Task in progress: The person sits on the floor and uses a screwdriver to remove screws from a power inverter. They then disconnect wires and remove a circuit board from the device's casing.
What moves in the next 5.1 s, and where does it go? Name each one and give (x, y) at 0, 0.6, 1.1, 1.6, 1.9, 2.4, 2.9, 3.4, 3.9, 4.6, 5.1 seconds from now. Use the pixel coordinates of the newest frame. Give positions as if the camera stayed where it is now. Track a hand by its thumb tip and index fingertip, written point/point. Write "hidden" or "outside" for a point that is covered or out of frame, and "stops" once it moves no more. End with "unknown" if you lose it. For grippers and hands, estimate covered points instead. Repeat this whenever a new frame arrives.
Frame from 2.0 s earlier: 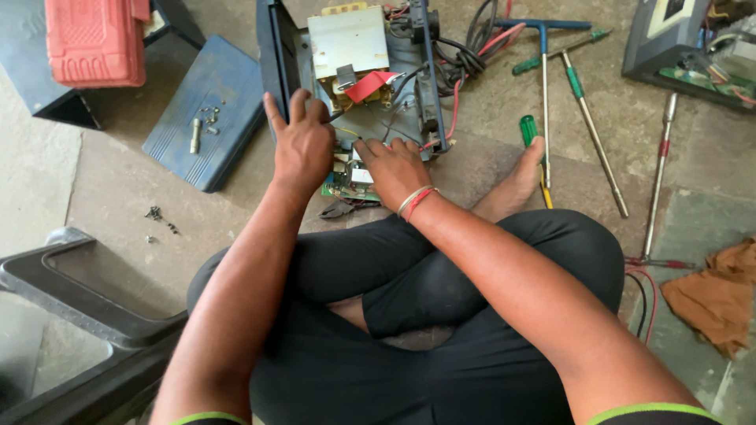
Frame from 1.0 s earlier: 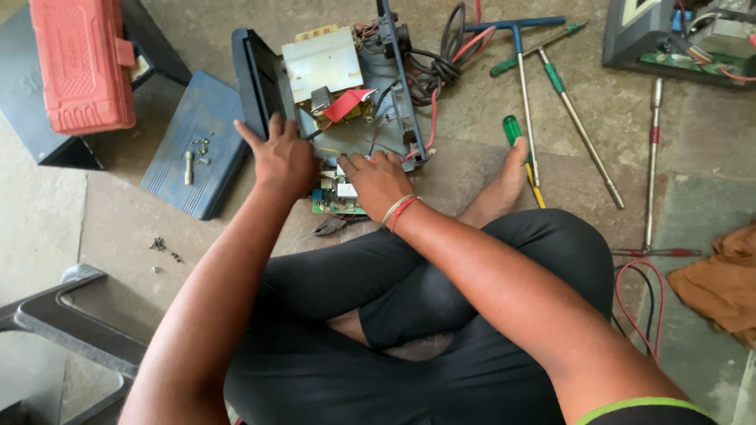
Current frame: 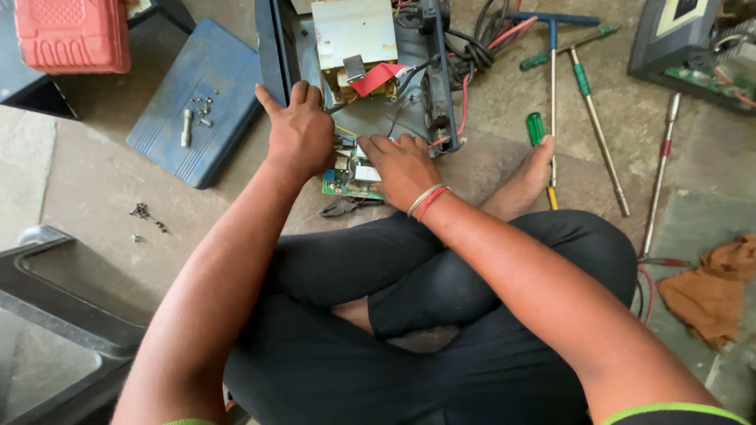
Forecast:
green circuit board with heat sinks: (364, 174) (361, 176) (363, 176) (365, 176) (367, 176) (367, 175) (367, 173) (370, 174) (363, 174) (388, 183) (386, 187)
left hand: (326, 141)/(319, 131) (327, 148)/(317, 130) (328, 141)/(318, 129) (337, 132)/(327, 128) (338, 130)/(327, 127) (331, 127)/(327, 132) (334, 131)/(330, 132) (343, 110)/(351, 110) (323, 134)/(330, 117) (327, 162)/(324, 143) (328, 164)/(340, 152)
right hand: (376, 186)/(359, 138) (376, 188)/(357, 140) (377, 187)/(358, 140) (377, 186)/(359, 139) (379, 188)/(361, 139) (379, 188)/(362, 138) (381, 187)/(360, 139) (380, 186)/(365, 139) (383, 182)/(372, 145) (406, 195)/(391, 150) (410, 201)/(394, 150)

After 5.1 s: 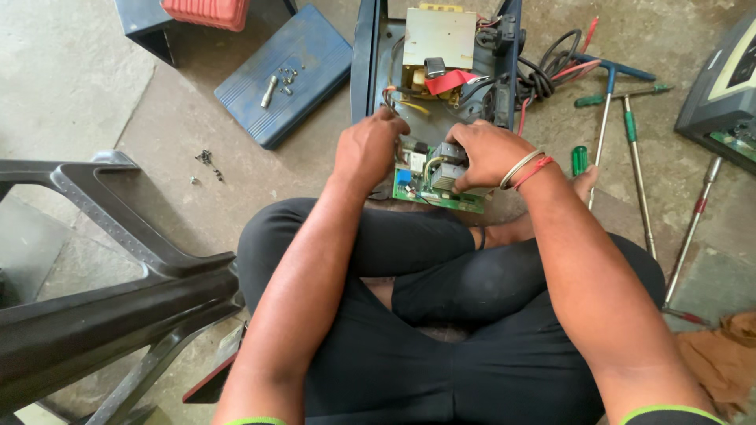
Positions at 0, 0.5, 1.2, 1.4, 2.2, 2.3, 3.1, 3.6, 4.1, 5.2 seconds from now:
green circuit board with heat sinks: (437, 175) (429, 164) (492, 163) (502, 168) (630, 72) (664, 69) (692, 101) (665, 89) (640, 95) (554, 155)
left hand: (394, 140)/(406, 132) (376, 82)/(383, 77) (395, 101)/(400, 99) (439, 153)/(441, 123) (434, 226)/(433, 216) (433, 221)/(429, 209) (356, 119)/(375, 107) (369, 131)/(404, 129) (389, 139)/(413, 132) (434, 186)/(450, 167)
right hand: (457, 190)/(451, 144) (450, 181)/(446, 134) (490, 134)/(496, 153) (503, 142)/(502, 159) (710, 69)/(654, 44) (738, 70)/(688, 37) (663, 96)/(637, 104) (641, 86)/(598, 78) (614, 73)/(563, 64) (531, 126)/(499, 121)

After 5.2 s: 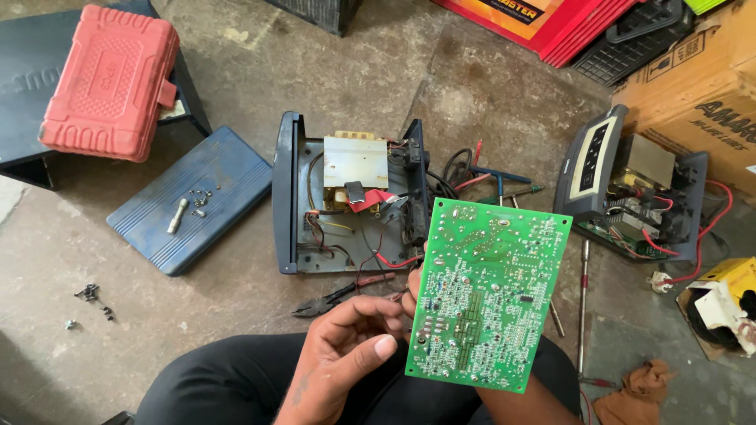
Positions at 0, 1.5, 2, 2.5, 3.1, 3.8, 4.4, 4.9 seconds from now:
green circuit board with heat sinks: (487, 294) (479, 306) (475, 294) (380, 280) (398, 306) (385, 288) (399, 301) (398, 298)
left hand: (387, 345)/(397, 314) (402, 353)/(405, 352) (400, 336)/(400, 301) (324, 296)/(356, 247) (329, 373)/(381, 289) (377, 374)/(373, 266) (380, 391)/(381, 268) (377, 393)/(382, 267)
right hand: (462, 265)/(434, 262) (463, 269)/(424, 269) (477, 264)/(426, 250) (417, 286)/(416, 250) (445, 339)/(451, 286) (443, 287)/(436, 259) (467, 307)/(444, 279) (467, 300)/(443, 275)

